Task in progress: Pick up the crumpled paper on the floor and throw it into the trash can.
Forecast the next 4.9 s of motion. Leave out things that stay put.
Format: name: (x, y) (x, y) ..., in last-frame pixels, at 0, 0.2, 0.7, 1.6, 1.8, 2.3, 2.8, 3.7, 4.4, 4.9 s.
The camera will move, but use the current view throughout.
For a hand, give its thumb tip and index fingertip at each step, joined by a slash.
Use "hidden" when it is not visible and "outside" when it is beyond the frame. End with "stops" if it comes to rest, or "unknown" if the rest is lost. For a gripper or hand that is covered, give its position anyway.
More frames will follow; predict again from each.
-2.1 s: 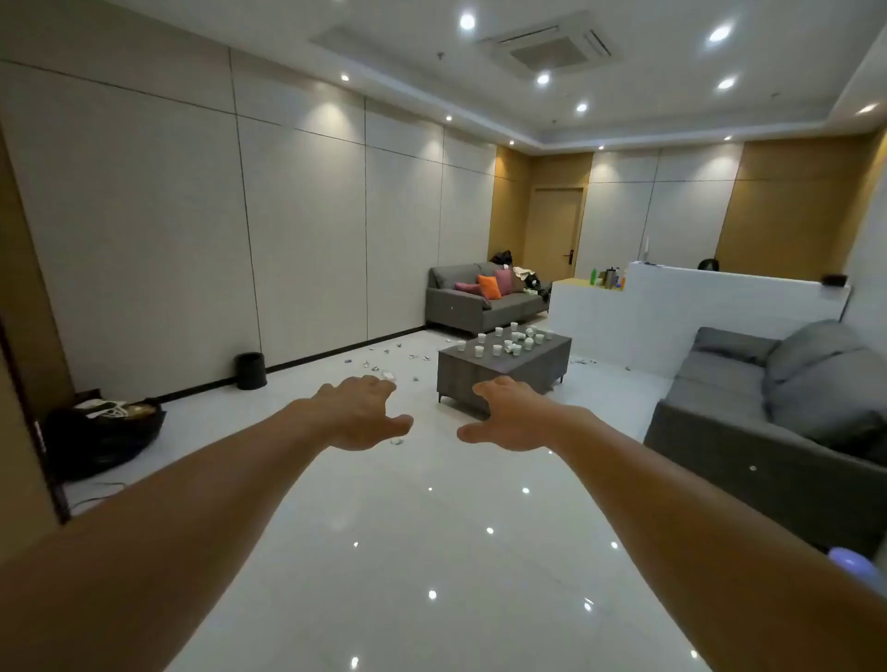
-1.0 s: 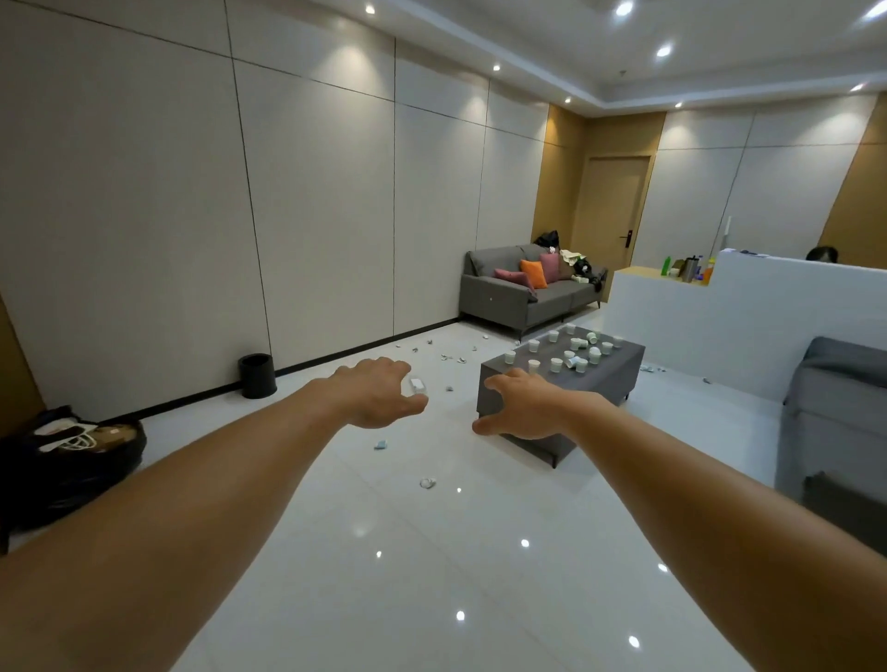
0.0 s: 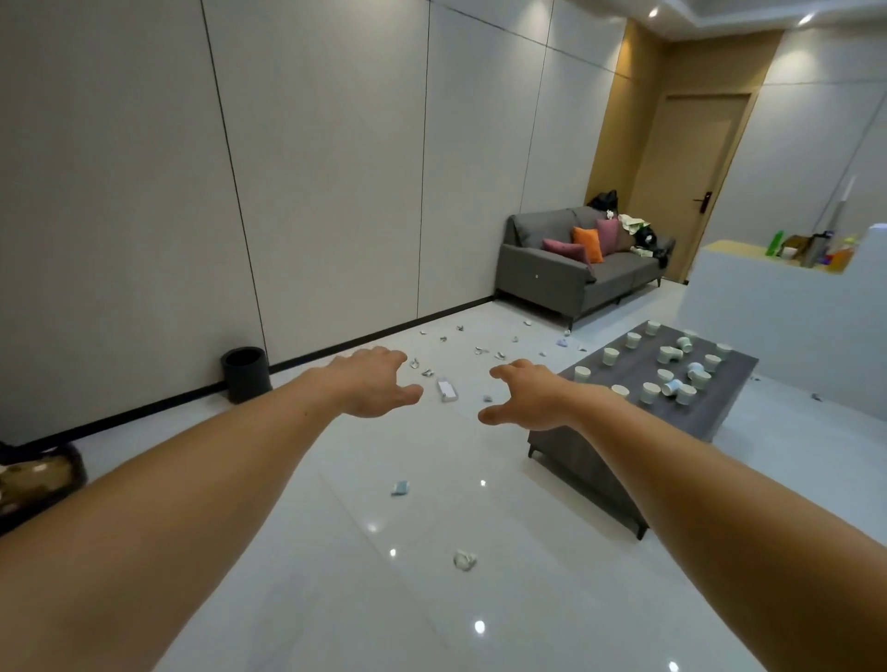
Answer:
crumpled green and white paper cup: (464, 560) (464, 560) (464, 560) (464, 560) (464, 560) (462, 563) (444, 506) (382, 486) (368, 477) (367, 463)
crumpled blue and white paper cup: (399, 488) (399, 488) (399, 488) (399, 488) (399, 488) (399, 488) (399, 488) (397, 489) (389, 490) (394, 468)
left hand: (420, 387)/(402, 354) (418, 346)/(406, 325) (466, 313)/(456, 301) (447, 386)/(439, 386) (444, 428)/(436, 427) (445, 513)/(441, 512) (448, 491)/(442, 493) (386, 479)/(377, 478) (373, 471)/(364, 470) (371, 456)/(363, 456)
right hand: (476, 414)/(491, 367) (460, 368)/(475, 339) (481, 324)/(489, 309) (457, 403)/(460, 397) (458, 455)/(458, 448) (467, 554)/(452, 542) (442, 508)/(441, 492) (404, 492)/(399, 481) (390, 498)/(383, 483) (391, 468)/(392, 466)

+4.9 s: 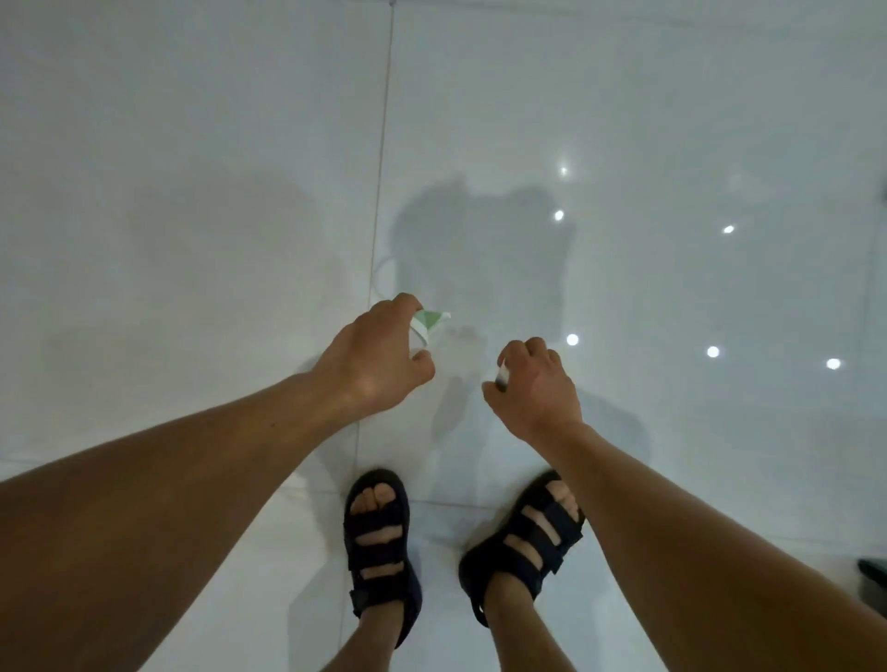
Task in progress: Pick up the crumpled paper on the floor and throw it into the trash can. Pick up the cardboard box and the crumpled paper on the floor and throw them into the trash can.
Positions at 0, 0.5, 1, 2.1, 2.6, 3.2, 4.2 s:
crumpled green and white paper cup: (424, 328) hidden hidden hidden outside hidden hidden
crumpled blue and white paper cup: (503, 374) hidden hidden hidden outside hidden hidden

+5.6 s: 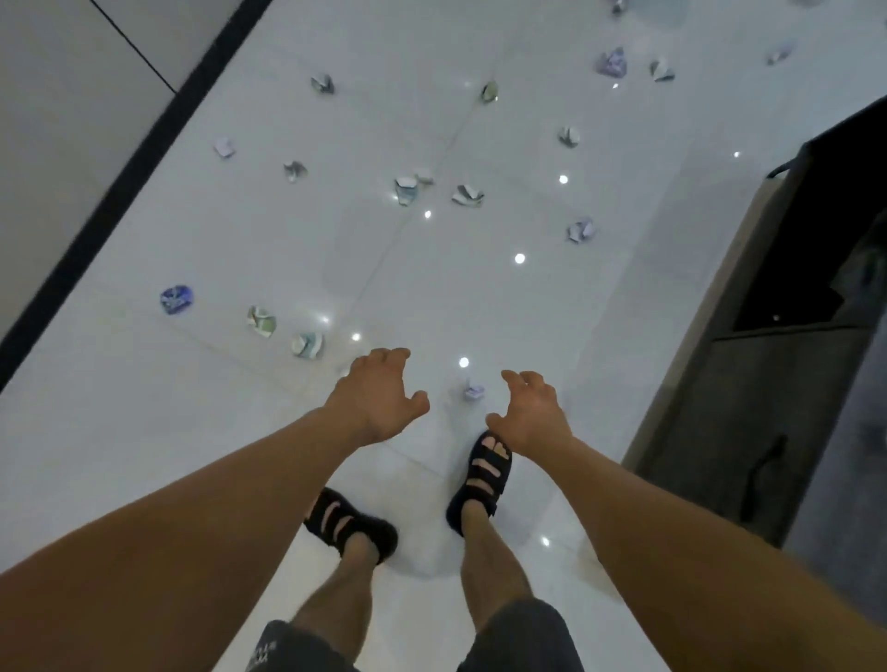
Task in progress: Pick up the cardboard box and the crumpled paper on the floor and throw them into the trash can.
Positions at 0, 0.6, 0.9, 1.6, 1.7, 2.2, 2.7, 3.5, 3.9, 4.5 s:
small crumpled lilac paper ball: (474, 392) (464, 395) (420, 399) (318, 449) (318, 452) (214, 457) outside hidden hidden outside
long white cardboard box: (367, 393) (367, 393) (367, 393) (376, 396) (374, 396) (316, 411) outside hidden hidden outside
left hand: (425, 392)/(404, 346) (434, 404)/(424, 385) (420, 395)/(406, 384) (323, 444)/(321, 444) (321, 448)/(320, 447) (219, 451)/(220, 458) outside unknown
right hand: (491, 414)/(507, 370) (468, 399)/(467, 385) (416, 406)/(416, 398) (353, 416)/(383, 371) (356, 417)/(379, 373) (305, 439)/(306, 383) outside unknown

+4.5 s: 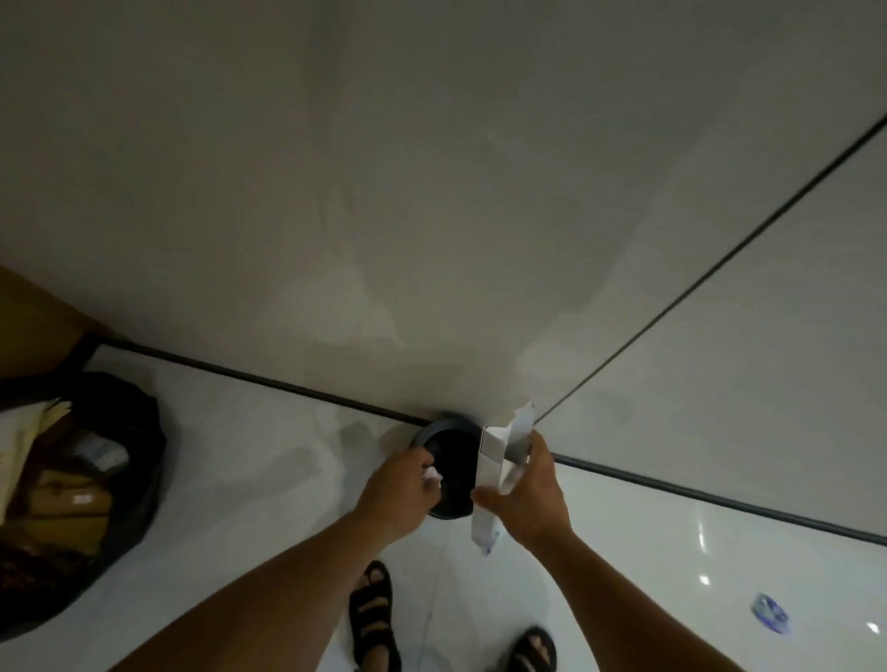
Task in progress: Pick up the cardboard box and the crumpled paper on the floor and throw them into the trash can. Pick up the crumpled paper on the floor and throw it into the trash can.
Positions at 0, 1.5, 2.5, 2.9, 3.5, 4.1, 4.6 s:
long white cardboard box: (499, 474) (442, 463) stops
left hand: (436, 477)/(431, 457) (606, 492)/(601, 433) outside outside outside outside outside
right hand: (467, 493)/(515, 431) (660, 558)/(719, 544) unknown

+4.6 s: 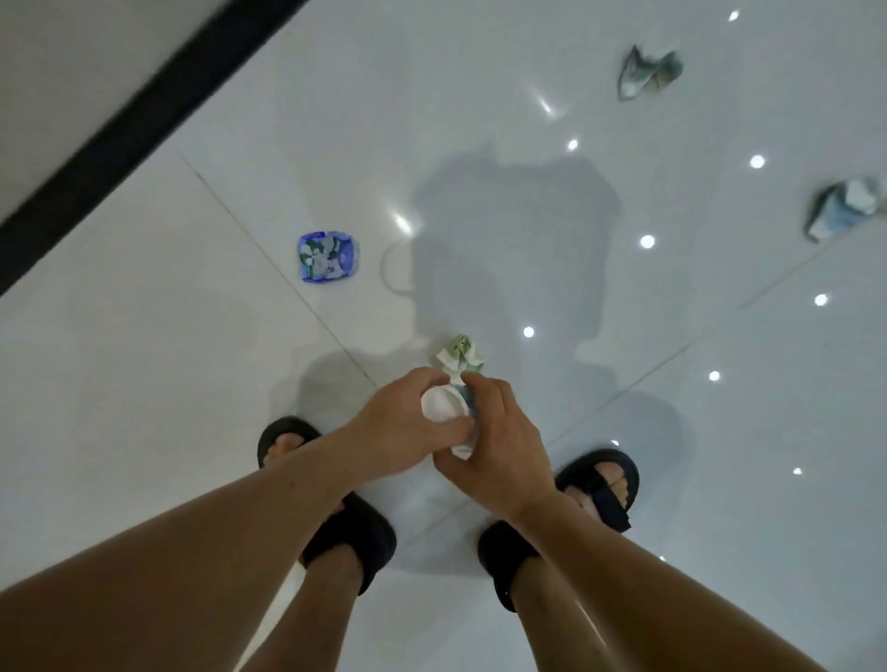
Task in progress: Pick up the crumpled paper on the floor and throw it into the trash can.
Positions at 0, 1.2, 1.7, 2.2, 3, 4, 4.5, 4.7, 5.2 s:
crumpled blue and white paper cup: (449, 413) outside hidden hidden hidden hidden hidden hidden hidden
crumpled green and white paper cup: (460, 356) (222, 232) hidden hidden hidden hidden hidden hidden hidden
left hand: (477, 426)/(456, 379) outside unknown
right hand: (427, 448)/(455, 380) (131, 306)/(163, 54) unknown

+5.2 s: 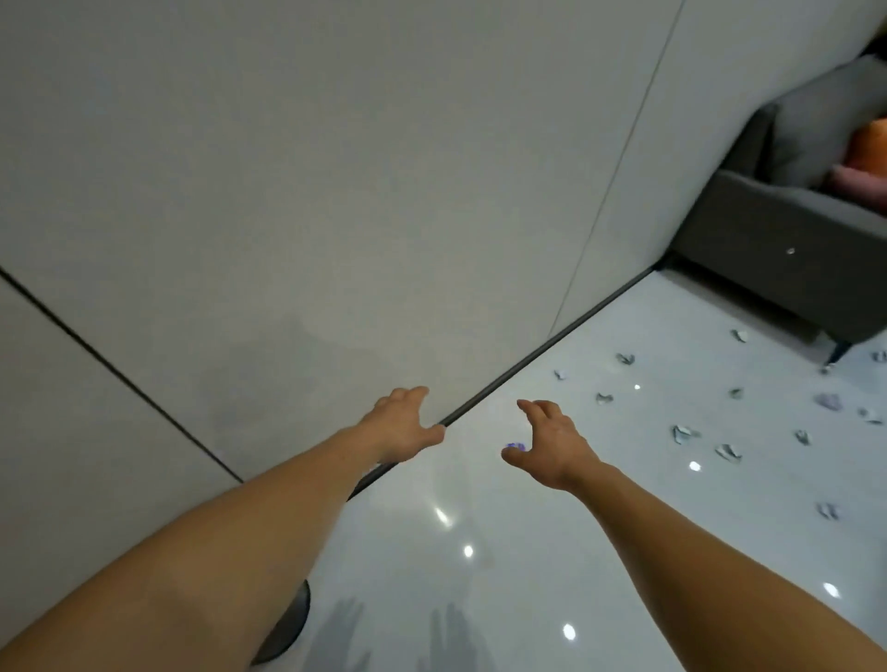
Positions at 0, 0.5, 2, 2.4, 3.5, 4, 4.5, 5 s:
crumpled blue patterned wrapper: (516, 448) (516, 448) (516, 452) (530, 445) (552, 374) (542, 384) (579, 327) (594, 298)
folded pale lilac paper scrap: (560, 376) (560, 376) (560, 376) (560, 376) (560, 376) (566, 382) (609, 315) (615, 277)
left hand: (445, 426)/(421, 384) (554, 385)/(533, 353) (516, 433)/(509, 427) (531, 430)/(523, 424) (554, 365)/(554, 366) (543, 375)/(543, 376) (581, 317)/(578, 321) (600, 288)/(597, 292)
right hand: (504, 446)/(522, 398) (617, 415)/(633, 376) (520, 455)/(524, 438) (532, 441)/(533, 438) (576, 368)/(577, 355) (570, 380)/(563, 376) (610, 313)/(603, 306) (626, 276)/(606, 266)

